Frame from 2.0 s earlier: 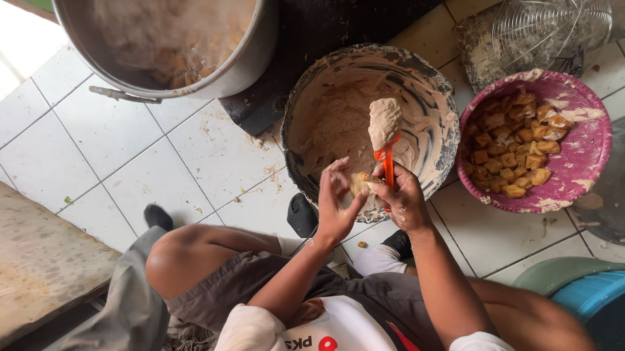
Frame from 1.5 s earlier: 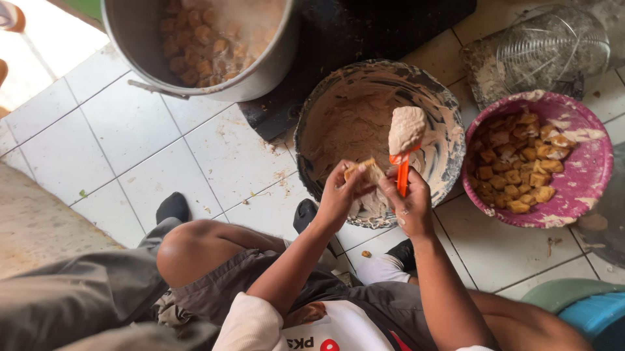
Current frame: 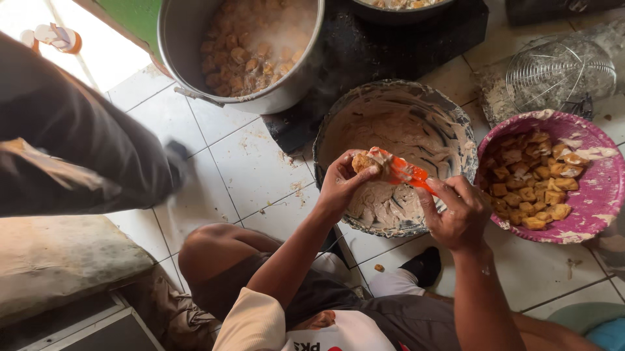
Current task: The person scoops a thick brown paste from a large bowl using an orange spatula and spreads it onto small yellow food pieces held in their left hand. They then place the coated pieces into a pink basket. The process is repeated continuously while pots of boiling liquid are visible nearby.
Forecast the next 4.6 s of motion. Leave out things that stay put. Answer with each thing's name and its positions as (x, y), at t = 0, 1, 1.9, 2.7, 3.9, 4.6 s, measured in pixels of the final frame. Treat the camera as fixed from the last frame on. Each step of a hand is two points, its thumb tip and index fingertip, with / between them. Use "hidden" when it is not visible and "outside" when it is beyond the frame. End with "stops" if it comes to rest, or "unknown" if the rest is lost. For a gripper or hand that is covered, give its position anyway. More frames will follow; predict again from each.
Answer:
orange spatula: (406, 173) (418, 165) (426, 146) (415, 180) (385, 194) (395, 185)
small yellow tofu piece: (364, 163) (358, 145) (366, 122) (362, 159) (366, 152) (368, 155)
left hand: (374, 170)/(373, 157) (361, 155)/(364, 126) (382, 135)/(351, 80) (379, 175)/(370, 126) (380, 167)/(351, 116) (379, 171)/(361, 114)
right hand: (419, 188)/(430, 183) (423, 181)/(427, 175) (450, 175)/(441, 167) (436, 209)/(446, 198) (404, 218)/(394, 212) (410, 213)/(403, 205)

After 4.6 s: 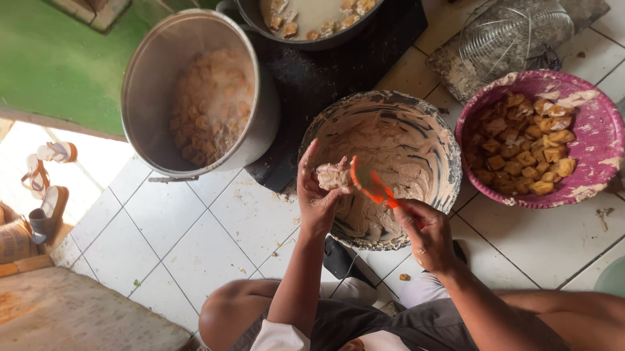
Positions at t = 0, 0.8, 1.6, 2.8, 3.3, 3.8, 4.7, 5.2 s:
orange spatula: (376, 191) (423, 163) outside (424, 177) (364, 200) (357, 238) (372, 191) (368, 194)
small yellow tofu piece: (333, 176) (329, 132) hidden hidden hidden hidden hidden hidden
small yellow tofu piece: hidden hidden hidden (396, 192) (306, 231) (298, 227) (365, 215) (364, 219)
left hand: (346, 189)/(315, 141) (341, 138)/(318, 110) (336, 131)/(324, 106) (397, 193)/(408, 191) (303, 229)/(305, 223) (292, 228)/(295, 221) (359, 225)/(360, 214) (358, 226)/(364, 221)
right hand: (398, 212)/(391, 207) (436, 186)/(418, 190) (590, 152)/(588, 160) (410, 204)/(415, 190) (377, 210)/(374, 203) (378, 240)/(363, 234) (368, 216)/(368, 217) (369, 222)/(366, 218)

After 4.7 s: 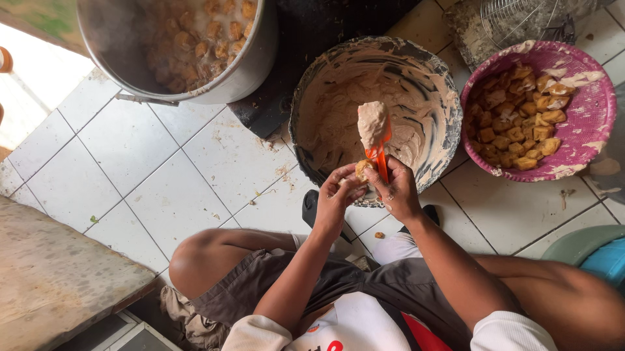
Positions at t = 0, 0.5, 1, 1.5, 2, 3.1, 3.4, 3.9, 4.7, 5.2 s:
orange spatula: (376, 144) (372, 146) (368, 156) (376, 149) (377, 149) (391, 135) (411, 121) (369, 146) (350, 157) (373, 146)
small yellow tofu piece: (363, 170) (362, 174) (331, 142) (330, 140) (340, 143) (306, 142) (310, 146) (322, 142) (312, 138) (319, 133)
left hand: (354, 179)/(356, 168) (354, 181)/(359, 176) (330, 152)/(329, 146) (329, 155)/(331, 142) (338, 172)/(336, 144) (314, 152)/(306, 139) (318, 154)/(310, 141) (326, 151)/(319, 134) (323, 148)/(309, 132) (325, 142)/(315, 123)
right hand: (367, 171)/(366, 172) (369, 177)/(365, 173) (384, 169)/(376, 180) (387, 165)/(391, 157) (385, 166)/(391, 155) (401, 152)/(393, 157) (410, 142)/(395, 151) (391, 166)/(391, 153) (375, 182)/(362, 178) (390, 175)/(380, 166)

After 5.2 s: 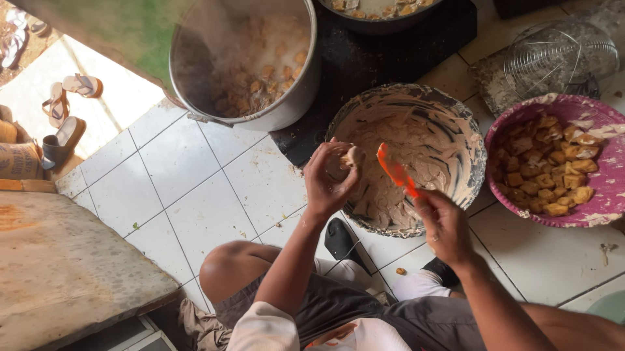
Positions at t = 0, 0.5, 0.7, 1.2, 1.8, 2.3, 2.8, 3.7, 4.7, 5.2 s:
orange spatula: (399, 175) (403, 185) (409, 179) (387, 192) (396, 189) (449, 178) (490, 185) (520, 171) (385, 197) (375, 220)
small yellow tofu piece: (352, 157) (357, 176) (356, 178) (359, 158) (362, 148) (358, 126) hidden hidden hidden hidden
small yellow tofu piece: hidden hidden hidden hidden hidden hidden hidden hidden (314, 218) (332, 199)
left hand: (356, 166)/(349, 148) (370, 186)/(366, 159) (370, 191)/(365, 161) (368, 164)/(364, 151) (366, 155)/(364, 142) (365, 128)/(353, 113) (359, 11)/(338, 5) (386, 200)/(387, 190) (305, 215)/(308, 218) (327, 200)/(328, 195)
right hand: (414, 202)/(405, 194) (425, 204)/(430, 192) (429, 201)/(434, 189) (402, 216)/(387, 214) (405, 216)/(396, 204) (447, 208)/(431, 200) (485, 204)/(470, 199) (518, 196)/(521, 193) (394, 202)/(398, 205) (387, 224)/(382, 224)

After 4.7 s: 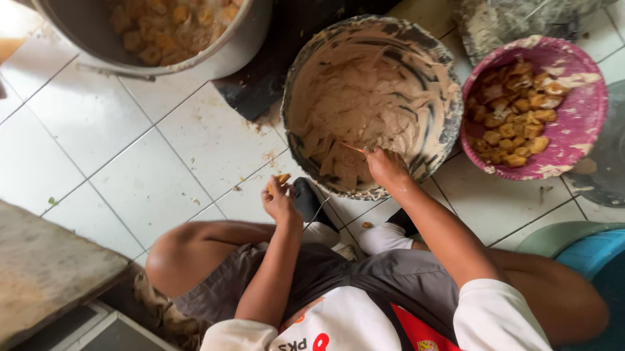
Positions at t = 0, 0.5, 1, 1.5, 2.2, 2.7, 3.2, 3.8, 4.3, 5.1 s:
orange spatula: (358, 150) (349, 179) (390, 134) (389, 137) (409, 135) (402, 144) (429, 116) (406, 116) (415, 107) (397, 127)
small yellow tofu piece: (282, 179) (302, 159) (377, 163) (351, 123) (374, 141) (363, 133) (335, 112) (347, 116) (351, 104) (350, 82)
left hand: (272, 177)/(276, 179) (297, 161)/(297, 155) (371, 167)/(367, 167) (353, 121)/(352, 123) (369, 167)/(370, 121) (377, 144)/(372, 125) (345, 124)/(333, 100) (353, 124)/(350, 99) (360, 118)/(353, 87) (362, 94)/(355, 67)
right hand: (368, 155)/(372, 157) (363, 183)/(357, 182) (379, 166)/(380, 158) (406, 155)/(396, 153) (418, 154)/(425, 144) (410, 163)/(418, 151) (439, 145)/(420, 153) (426, 139)/(430, 127) (442, 129)/(449, 115) (409, 157)/(393, 156)

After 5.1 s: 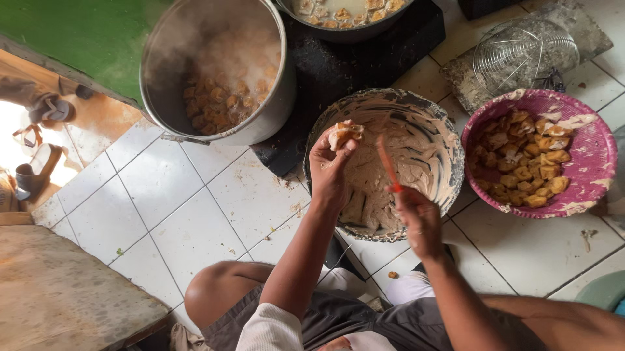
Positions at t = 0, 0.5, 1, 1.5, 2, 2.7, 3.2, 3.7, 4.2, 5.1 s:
orange spatula: (390, 170) (415, 166) (395, 184) (401, 179) (396, 183) (396, 175) (386, 177) (389, 182) (381, 195) (529, 169)
small yellow tofu piece: (344, 135) (344, 140) (353, 145) (354, 152) (360, 152) (350, 169) (350, 158) (353, 154) (352, 154) outside
left hand: (352, 142)/(347, 125) (350, 148)/(344, 132) (343, 150)/(366, 136) (349, 157)/(360, 145) (364, 162)/(363, 148) (355, 174)/(351, 154) (360, 165)/(354, 155) (353, 158)/(356, 155) (350, 158)/(354, 154) (359, 80)/(343, 67)
right hand: (402, 194)/(389, 194) (421, 188)/(401, 190) (404, 201)/(403, 191) (412, 200)/(410, 190) (410, 207)/(407, 200) (420, 196)/(429, 184) (409, 202)/(397, 201) (402, 212)/(394, 205) (394, 217)/(392, 209) (511, 185)/(495, 180)

